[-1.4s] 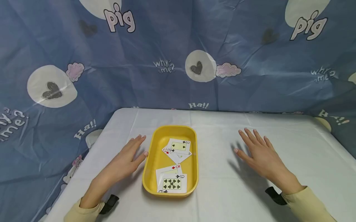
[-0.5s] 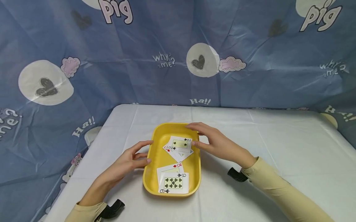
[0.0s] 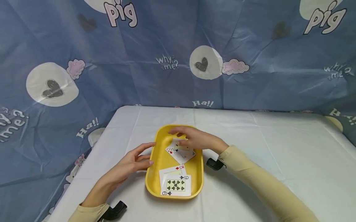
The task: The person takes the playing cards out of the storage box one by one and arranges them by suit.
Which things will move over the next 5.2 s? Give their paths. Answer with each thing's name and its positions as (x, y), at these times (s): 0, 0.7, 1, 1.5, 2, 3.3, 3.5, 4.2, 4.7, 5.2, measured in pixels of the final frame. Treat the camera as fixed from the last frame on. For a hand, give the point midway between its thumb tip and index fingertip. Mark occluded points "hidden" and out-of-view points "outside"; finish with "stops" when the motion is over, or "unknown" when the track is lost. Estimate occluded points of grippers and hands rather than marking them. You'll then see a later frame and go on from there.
two of clubs card: (182, 146) (178, 152) (174, 155) (171, 150) (168, 137) (216, 136) (217, 141) stops
right hand: (170, 138) (170, 148) (169, 152) (166, 147) (164, 132) (214, 131) (214, 136) (208, 124) (176, 137) (170, 149)

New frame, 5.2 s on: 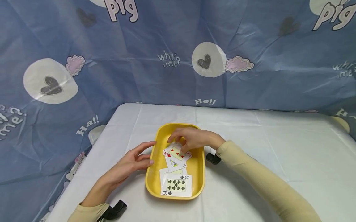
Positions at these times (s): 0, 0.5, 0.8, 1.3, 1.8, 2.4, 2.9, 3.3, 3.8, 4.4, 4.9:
three of hearts card: (177, 153) (174, 155) (171, 151) (169, 134) (179, 122) (215, 126) (237, 140) (241, 145) stops
right hand: (171, 148) (168, 154) (166, 147) (166, 129) (180, 117) (216, 120) (236, 134) (240, 140) (225, 131) (180, 143) (170, 149)

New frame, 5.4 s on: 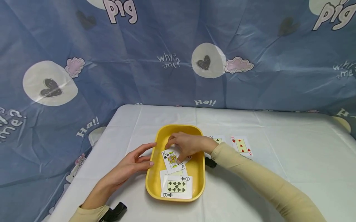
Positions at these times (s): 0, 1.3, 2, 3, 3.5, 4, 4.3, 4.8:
king of spades card: (174, 160) (171, 133) (191, 122) (263, 144) (265, 146) stops
two of diamonds card: (186, 157) (186, 157) (186, 157) (186, 157) (186, 157) (186, 157) (186, 157) (178, 156)
right hand: (167, 157) (167, 126) (192, 116) (259, 137) (256, 134) (205, 132) (181, 142) (172, 151)

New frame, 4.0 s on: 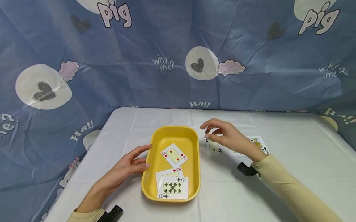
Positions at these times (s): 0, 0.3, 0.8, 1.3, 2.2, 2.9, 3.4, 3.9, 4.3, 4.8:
two of diamonds card: (175, 155) (175, 155) (173, 156) (169, 158) (167, 131) (220, 128) (265, 135) (279, 142) stops
right hand: (199, 133) (176, 143) (167, 152) (163, 156) (168, 122) (219, 117) (261, 124) (273, 133) (272, 134) (229, 134)

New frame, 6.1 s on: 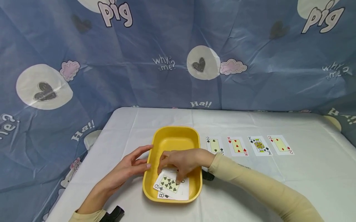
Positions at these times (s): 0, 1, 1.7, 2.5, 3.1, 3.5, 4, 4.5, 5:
nine of clubs card: (170, 184) (169, 138) (212, 150) (221, 174) stops
eight of spades card: (171, 193) (171, 193) (171, 193) (171, 193) (171, 193) (171, 193) (171, 182) (167, 178) (167, 152)
right hand: (164, 178) (172, 131) (213, 142) (219, 162) (187, 158) (168, 169) (162, 176) (161, 174) (163, 144)

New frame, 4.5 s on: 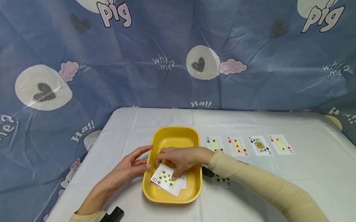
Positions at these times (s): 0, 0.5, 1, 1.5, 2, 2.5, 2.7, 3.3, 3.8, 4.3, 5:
eight of spades card: (166, 178) (167, 153) (171, 134) (197, 134) (236, 141) (269, 161) (274, 168) (276, 172) stops
right hand: (161, 174) (162, 145) (171, 127) (198, 126) (236, 133) (264, 151) (269, 158) (270, 156) (237, 148) (190, 156) (162, 167)

